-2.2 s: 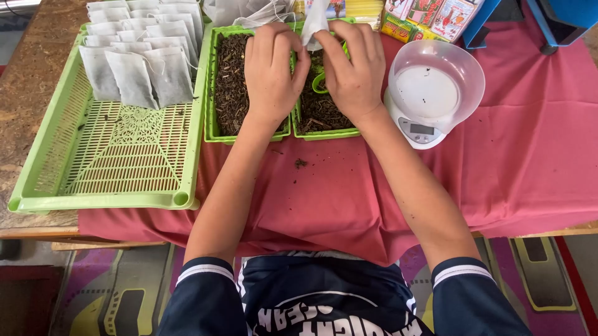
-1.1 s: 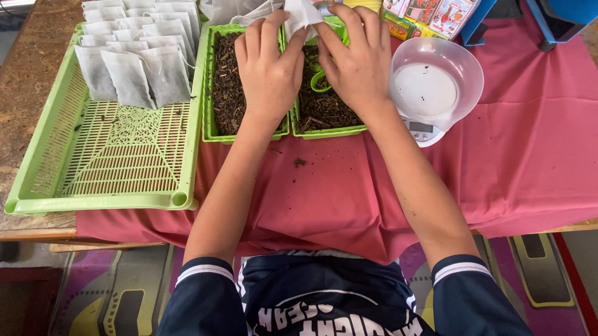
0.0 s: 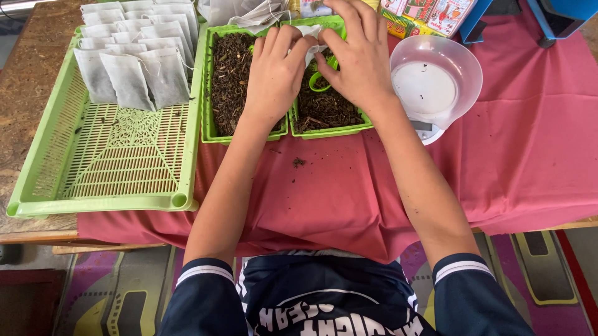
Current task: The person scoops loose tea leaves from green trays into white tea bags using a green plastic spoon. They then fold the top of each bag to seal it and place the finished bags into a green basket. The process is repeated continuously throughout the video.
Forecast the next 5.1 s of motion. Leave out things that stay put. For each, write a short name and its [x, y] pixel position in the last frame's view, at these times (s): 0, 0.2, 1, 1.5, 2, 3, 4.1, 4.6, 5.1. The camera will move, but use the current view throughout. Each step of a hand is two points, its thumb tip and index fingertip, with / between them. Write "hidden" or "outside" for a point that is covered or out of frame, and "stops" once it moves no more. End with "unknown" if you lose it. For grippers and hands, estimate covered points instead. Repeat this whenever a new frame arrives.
white drawstring tea bag: [310, 41] [311, 46] [311, 48] [282, 22] stops
green plastic spoon: [319, 77] [319, 77] [319, 77] [319, 77] [323, 71] [316, 54] [340, 85] [324, 82] [310, 85]
left hand: [301, 47]/[310, 41] [307, 46]/[310, 35] [300, 41]/[300, 35] [268, 30]/[270, 24] [266, 29]/[268, 22] [264, 31]/[266, 25] [264, 30]/[266, 25] [270, 32]/[271, 24] [266, 31]/[274, 14]
right hand: [319, 47]/[329, 38] [320, 51]/[318, 39] [315, 51]/[328, 42] [342, 85]/[323, 62] [347, 67]/[336, 55] [334, 70]/[322, 46] [334, 65]/[358, 75] [314, 67]/[326, 49] [309, 76]/[325, 78]

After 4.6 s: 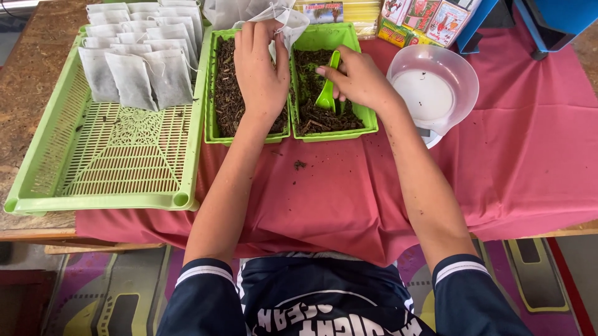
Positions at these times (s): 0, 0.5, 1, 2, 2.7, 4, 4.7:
white drawstring tea bag: [292, 28] [288, 29] [294, 36] [317, 63] [306, 56] [299, 45] [289, 40]
green plastic spoon: [329, 86] [317, 87] [318, 88] [362, 38] [335, 27] [333, 62] [333, 77]
left hand: [277, 37]/[279, 29] [274, 35]/[282, 19] [280, 35]/[287, 19] [311, 56]/[316, 54] [297, 47]/[294, 46] [281, 34]/[285, 35] [268, 31]/[273, 26]
right hand: [317, 71]/[329, 55] [312, 80]/[328, 82] [314, 79]/[327, 84] [388, 13]/[393, 24] [351, 23]/[356, 16] [340, 49]/[337, 46] [340, 53]/[333, 41]

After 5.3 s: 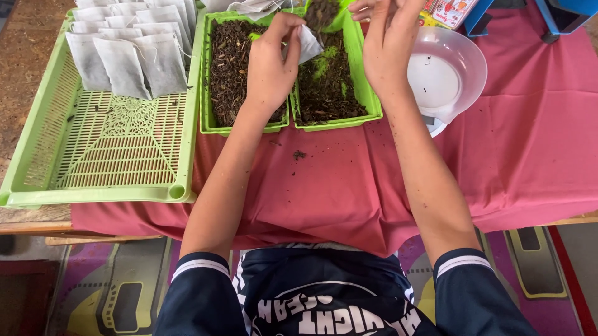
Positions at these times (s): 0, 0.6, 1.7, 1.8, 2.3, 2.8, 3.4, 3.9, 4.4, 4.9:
white drawstring tea bag: [307, 44] [305, 38] [304, 35] [302, 34] [301, 33] [300, 32] [283, 21] [291, 33] [299, 40] [302, 47]
green plastic spoon: [340, 13] [345, 48] [329, 65] [343, 50] [344, 87] [328, 80] [325, 64] [337, 52] [352, 28] [339, 39]
left hand: [297, 31]/[303, 26] [288, 20]/[296, 17] [283, 17]/[294, 15] [283, 16]/[292, 13] [282, 17]/[290, 11] [280, 16]/[287, 11] [257, 10]/[265, 5] [280, 27]/[283, 24] [293, 32]/[295, 32] [297, 36]/[300, 35]
right hand: outside [362, 11]/[361, 8] [343, 32]/[335, 29] [351, 18]/[346, 10] [341, 42]/[341, 36] [334, 46]/[329, 52] [344, 26]/[336, 33] [367, 10]/[361, 14] [401, 1]/outside [381, 13]/outside

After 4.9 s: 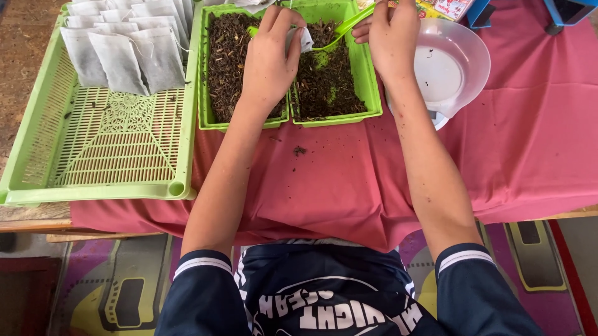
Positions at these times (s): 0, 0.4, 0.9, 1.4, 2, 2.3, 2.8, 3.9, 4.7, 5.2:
white drawstring tea bag: [303, 40] [307, 43] [301, 33] [294, 30] [302, 30] [300, 37] [298, 37] [315, 25] [301, 8] outside
green plastic spoon: [340, 32] [337, 32] [318, 14] [341, 13] [329, 84] stops
left hand: [297, 29]/[301, 28] [304, 32]/[307, 31] [293, 23]/[295, 18] [279, 18]/[282, 11] [283, 10]/[285, 6] [287, 10]/[287, 8] [286, 10]/[286, 10] [297, 20]/[295, 36] [306, 21]/[296, 6] [312, 26]/[307, 16]
right hand: [383, 4]/outside [372, 9]/[369, 9] [326, 13]/[325, 3] outside [324, 36]/[318, 21] [309, 45]/[305, 33] [327, 37]/[310, 33] [335, 9]/[337, 14] [346, 1]/[341, 21] [321, 21]/[327, 16]

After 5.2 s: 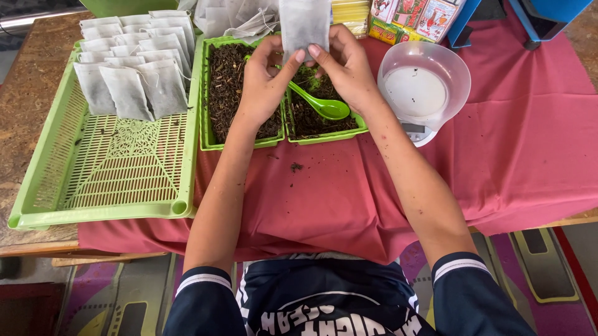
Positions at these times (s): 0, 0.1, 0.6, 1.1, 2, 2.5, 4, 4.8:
white drawstring tea bag: [305, 26] [306, 30] [309, 17] [307, 23] [302, 47] [304, 48] [301, 55] [313, 64]
left hand: [302, 54]/[297, 45] [305, 56]/[300, 49] [299, 52]/[290, 63] [303, 53]/[300, 47] [295, 51]/[293, 53] [297, 51]/[298, 50] [295, 46]/[296, 50] [303, 57]/[305, 54]
right hand: [311, 48]/[316, 44] [311, 50]/[317, 45] [311, 52]/[313, 39] [310, 53]/[312, 43] [311, 48]/[308, 39] [311, 47]/[309, 39] [424, 135]/[443, 106] [321, 71]/[333, 47]

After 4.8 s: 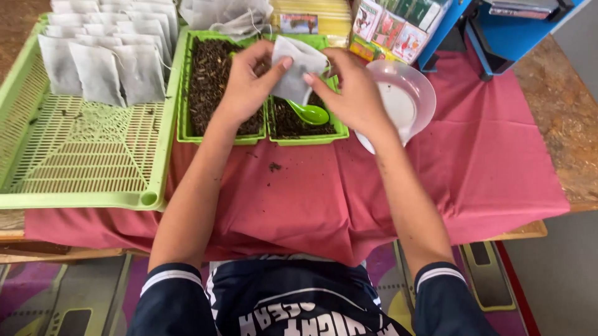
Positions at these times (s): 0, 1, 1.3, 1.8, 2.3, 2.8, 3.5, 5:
white drawstring tea bag: [298, 69] [394, 84] [394, 84] [394, 84] [394, 84] [394, 84] [294, 70] [296, 38]
left hand: [290, 61]/[291, 58] [383, 59]/[378, 43] [361, 51]/[358, 49] [342, 55]/[344, 64] [373, 58]/[373, 61] [375, 59]/[380, 62] [283, 28]/[281, 32] [288, 68]/[287, 82]
right hand: [306, 76]/[319, 56] [426, 54]/[429, 52] [464, 85]/[458, 82] [449, 89]/[442, 89] [485, 75]/[464, 88] [480, 74]/[457, 87] [416, 84]/[407, 81] [306, 73]/[300, 83]

